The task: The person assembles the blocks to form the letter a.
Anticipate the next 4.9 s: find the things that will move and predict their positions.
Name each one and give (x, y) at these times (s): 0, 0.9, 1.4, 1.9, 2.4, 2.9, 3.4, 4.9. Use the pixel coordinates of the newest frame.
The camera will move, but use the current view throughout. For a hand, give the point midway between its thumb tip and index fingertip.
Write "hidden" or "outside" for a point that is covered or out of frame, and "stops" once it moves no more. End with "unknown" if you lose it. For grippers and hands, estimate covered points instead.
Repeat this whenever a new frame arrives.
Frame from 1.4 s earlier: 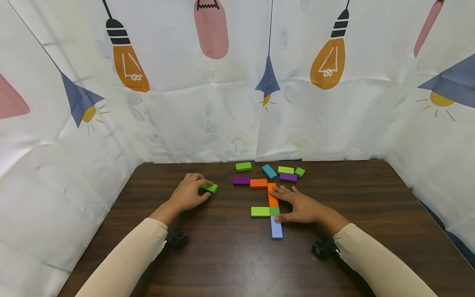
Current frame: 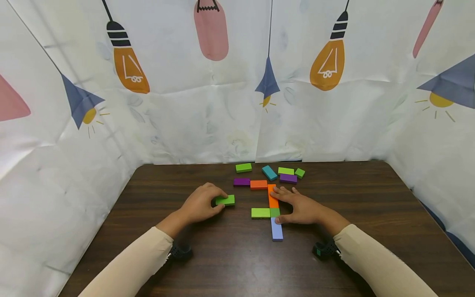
green rectangular block: (226, 200) (239, 211) stops
green rectangular block: (243, 167) (243, 167) (243, 167) (243, 167) (243, 167) (243, 167) (243, 167) (224, 172)
left hand: (218, 204) (232, 215) (234, 216) (235, 217) (236, 209) (233, 186) (236, 177) (217, 177)

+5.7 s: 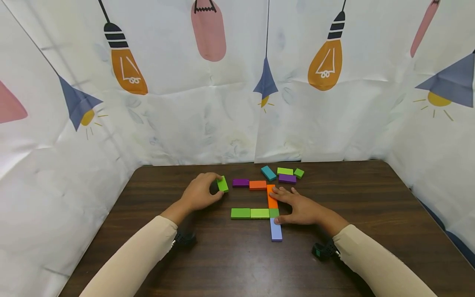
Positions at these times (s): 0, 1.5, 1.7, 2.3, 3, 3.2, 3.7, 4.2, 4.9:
green rectangular block: (223, 184) (223, 214) (223, 216) (226, 222) stops
left hand: (214, 187) (215, 216) (215, 219) (217, 225) (221, 211) (226, 204) (245, 191) (257, 186) (266, 184)

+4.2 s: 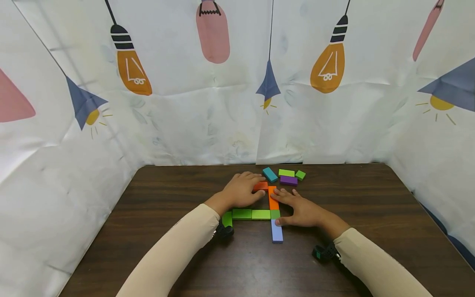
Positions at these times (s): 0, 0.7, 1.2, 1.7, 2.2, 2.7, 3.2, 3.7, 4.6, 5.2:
teal rectangular block: (270, 175) (270, 173) (254, 171) (239, 170) (227, 175) (222, 177) (217, 181) (221, 198) (232, 228) (235, 239)
left hand: (259, 187) (268, 186) (251, 179) (232, 176) (217, 181) (214, 180) (209, 184) (213, 204) (223, 235) (226, 248)

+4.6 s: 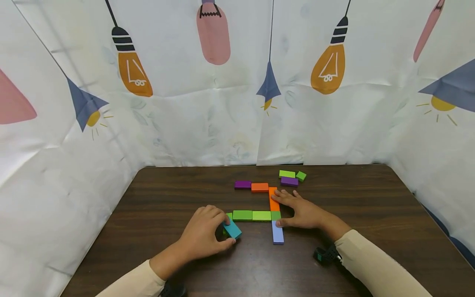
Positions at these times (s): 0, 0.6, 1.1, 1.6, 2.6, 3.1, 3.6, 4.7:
teal rectangular block: (232, 229) (235, 241) (234, 245) stops
left hand: (223, 236) (226, 249) (226, 254) (224, 254) (226, 239) (225, 242) (229, 244) (226, 250)

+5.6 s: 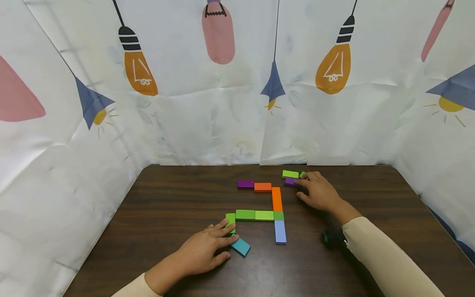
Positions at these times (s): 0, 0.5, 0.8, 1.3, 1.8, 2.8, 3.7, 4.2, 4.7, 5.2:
purple rectangular block: (292, 181) (301, 191) (303, 194) (295, 199) (279, 219) (264, 243) (264, 250) stops
right hand: (291, 189) (299, 196) (302, 199) (294, 205) (279, 225) (263, 250) (262, 255) (262, 255) (265, 240) (287, 193)

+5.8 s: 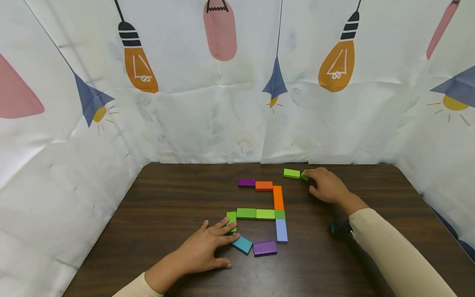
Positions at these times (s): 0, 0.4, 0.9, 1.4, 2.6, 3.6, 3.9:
small green square block: (305, 176) (309, 176) (312, 179) (309, 189) (289, 243) (284, 250) (284, 250)
right hand: (302, 181) (305, 180) (308, 182) (306, 193) (285, 253) (281, 260) (281, 260)

